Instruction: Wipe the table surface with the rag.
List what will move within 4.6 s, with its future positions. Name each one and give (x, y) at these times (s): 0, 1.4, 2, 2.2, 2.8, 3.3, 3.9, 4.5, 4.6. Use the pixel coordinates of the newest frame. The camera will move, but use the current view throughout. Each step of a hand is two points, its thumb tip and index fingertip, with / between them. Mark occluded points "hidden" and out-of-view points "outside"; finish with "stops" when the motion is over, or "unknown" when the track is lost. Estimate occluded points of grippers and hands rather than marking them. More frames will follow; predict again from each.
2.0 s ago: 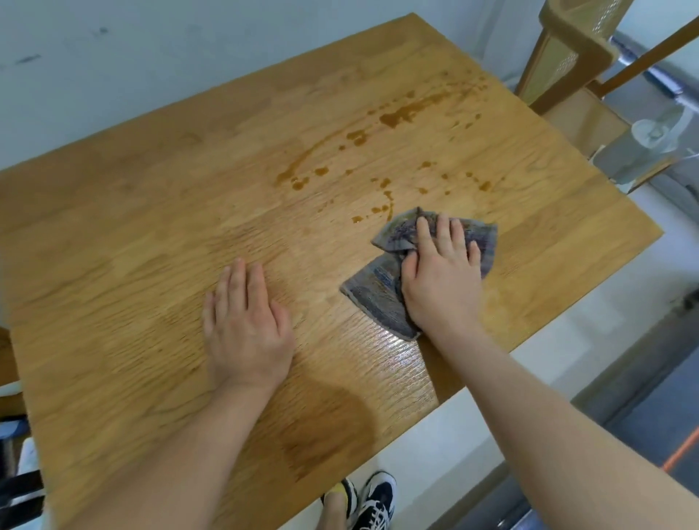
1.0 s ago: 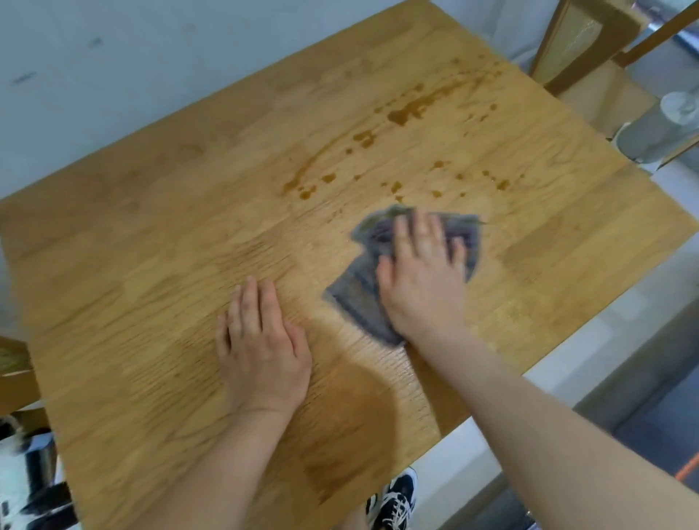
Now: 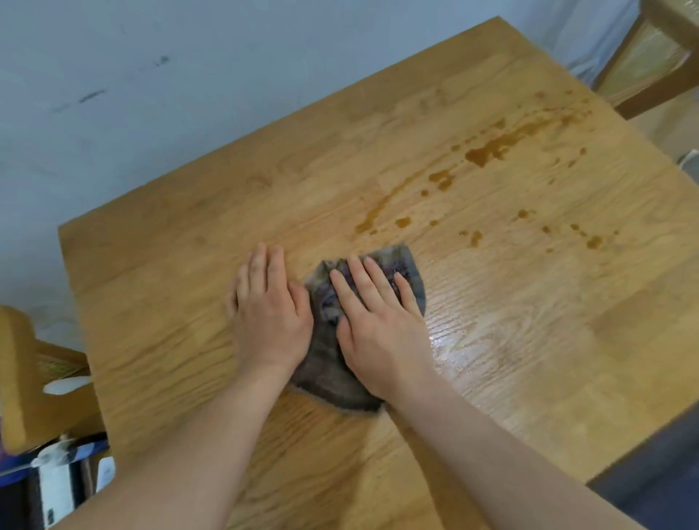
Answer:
gray rag: (356, 326) (361, 330) (342, 265) (315, 196) (287, 178) (273, 178) (371, 281) (396, 301) (379, 261)
left hand: (290, 282)/(276, 251) (283, 277)/(275, 251) (274, 233)/(255, 208) (271, 237)/(256, 210) (268, 237)/(251, 212) (269, 238)/(253, 220) (268, 240)/(258, 216) (272, 241)/(257, 216) (282, 242)/(260, 216)
right hand: (348, 314)/(344, 276) (352, 332)/(331, 296) (325, 267)/(305, 238) (287, 196)/(278, 168) (257, 179)/(245, 155) (249, 180)/(242, 149) (341, 291)/(336, 243) (384, 303)/(357, 267) (364, 260)/(340, 227)

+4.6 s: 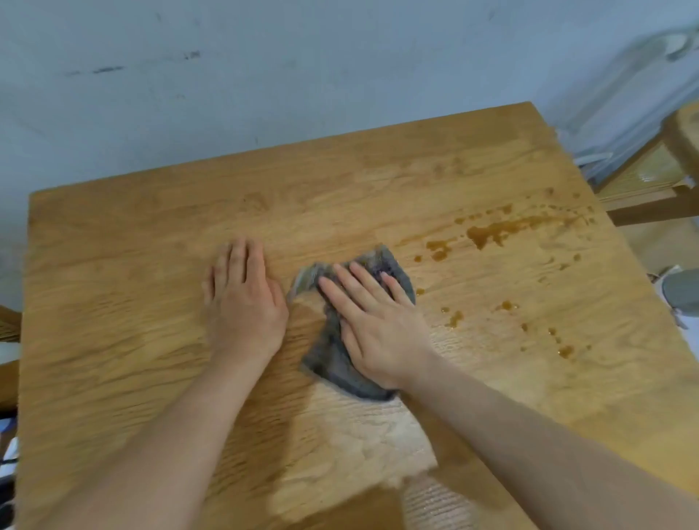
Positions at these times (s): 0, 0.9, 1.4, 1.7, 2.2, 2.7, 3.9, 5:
gray rag: (357, 322) (364, 303) (406, 331) (523, 387) (501, 416) (463, 444) (435, 353) (395, 238)
left hand: (265, 277)/(249, 243) (296, 294)/(280, 264) (315, 305)/(295, 269) (378, 331)/(365, 289) (379, 334)/(366, 292) (383, 337)/(369, 292) (375, 332)/(367, 303) (330, 235)/(312, 202)
right hand: (343, 317)/(327, 276) (350, 299)/(341, 261) (393, 321)/(398, 280) (513, 374)/(518, 333) (489, 401)/(498, 354) (450, 429)/(466, 380) (421, 353)/(413, 302) (372, 232)/(374, 199)

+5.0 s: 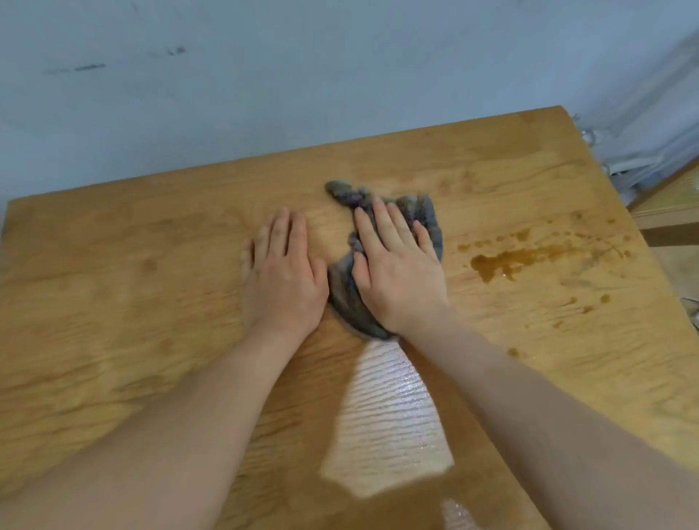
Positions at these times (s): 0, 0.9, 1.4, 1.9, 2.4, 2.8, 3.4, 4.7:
gray rag: (386, 260) (363, 207) (380, 279) (385, 309) (424, 375) (551, 400) (617, 422) (571, 492)
left hand: (311, 254)/(296, 216) (309, 249)/(295, 213) (311, 253)/(298, 218) (310, 251)/(297, 215) (310, 253)/(297, 218) (404, 348)/(395, 299) (446, 402)/(438, 342) (430, 398)/(429, 345)
right hand: (359, 253)/(366, 214) (338, 204)/(338, 167) (366, 285)/(355, 241) (381, 319)/(362, 275) (419, 379)/(397, 335) (533, 406)/(536, 359) (588, 408)/(622, 376) (539, 475)/(574, 434)

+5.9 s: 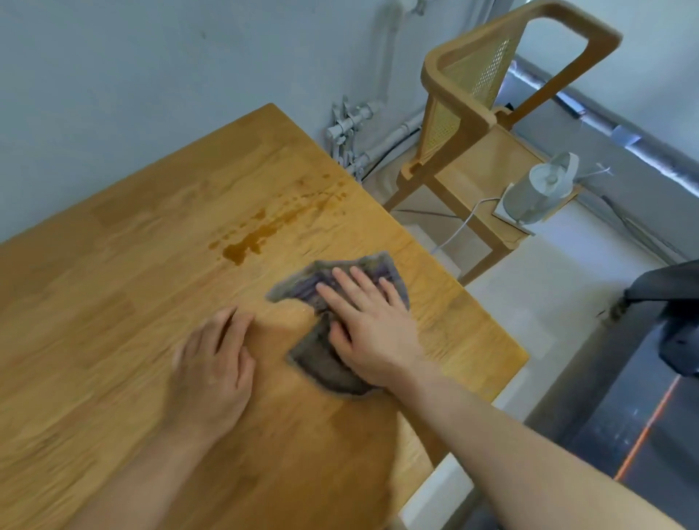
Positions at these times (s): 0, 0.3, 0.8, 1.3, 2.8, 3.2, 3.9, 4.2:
gray rag: (345, 320) (342, 325) (211, 270) (200, 230) (274, 299) (275, 295) (235, 186) (218, 157)
left hand: (243, 346)/(244, 318) (200, 302)/(192, 273) (168, 295)/(151, 275) (176, 300)/(158, 274) (174, 297)/(155, 273) (172, 296)/(156, 272) (212, 250)/(195, 224) (225, 226)/(207, 210)
right hand: (335, 322)/(327, 287) (317, 334)/(311, 294) (186, 268)/(183, 240) (174, 233)/(170, 204) (275, 295)/(255, 281) (256, 291)/(250, 264) (214, 180)/(204, 157) (196, 153)/(186, 133)

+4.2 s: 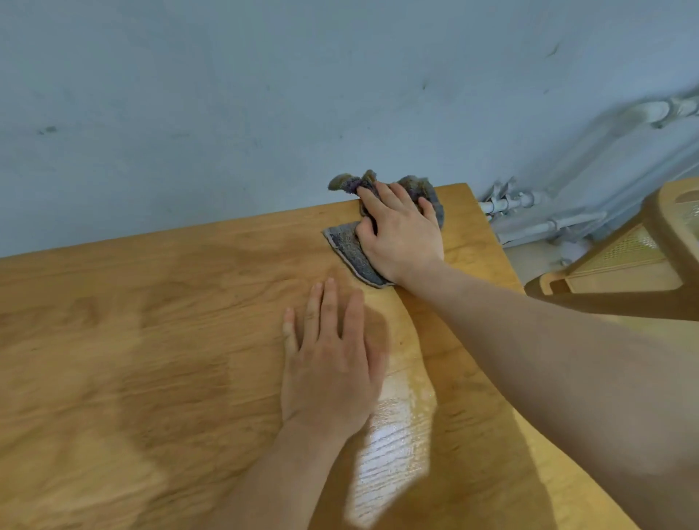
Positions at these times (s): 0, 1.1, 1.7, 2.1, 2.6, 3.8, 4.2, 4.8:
gray rag: (384, 227) (446, 411) (476, 335) (478, 307) (439, 338) (430, 256) (329, 237) (362, 220)
left hand: (370, 333)/(351, 294) (362, 345)/(349, 313) (362, 343)/(347, 310) (361, 339)/(347, 309) (360, 342)/(345, 309) (359, 337)/(353, 307) (308, 339)/(307, 304) (304, 340)/(304, 302)
right hand: (365, 217)/(362, 187) (426, 422)/(404, 372) (457, 333)/(463, 289) (465, 305)/(476, 262) (410, 347)/(410, 300) (403, 253)/(417, 218) (301, 231)/(304, 203) (334, 189)/(355, 208)

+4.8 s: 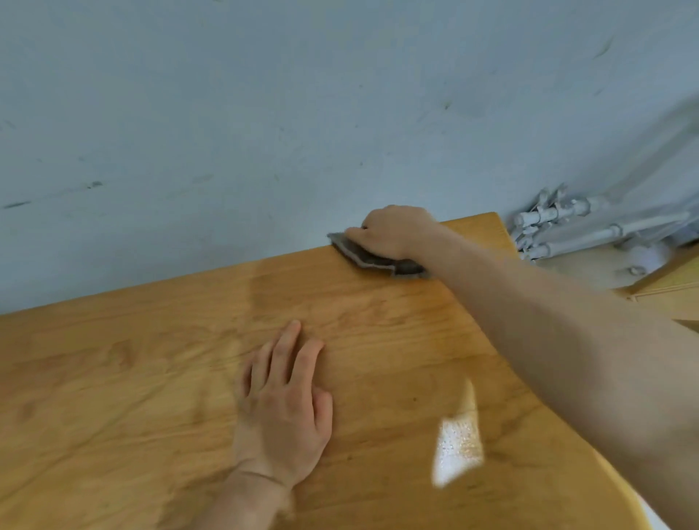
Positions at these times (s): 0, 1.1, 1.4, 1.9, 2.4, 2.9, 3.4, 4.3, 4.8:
gray rag: (380, 254) (531, 349) outside (536, 369) (566, 434) outside outside outside outside
left hand: (313, 389)/(316, 347) (312, 389)/(314, 343) (598, 489)/(556, 403) (540, 478)/(533, 415) (530, 476)/(527, 420) outside/(529, 504) outside outside outside
right hand: (350, 224)/(374, 240) (534, 310)/(549, 355) (633, 505)/outside (526, 325)/(523, 339) (566, 401)/(570, 423) outside outside outside outside

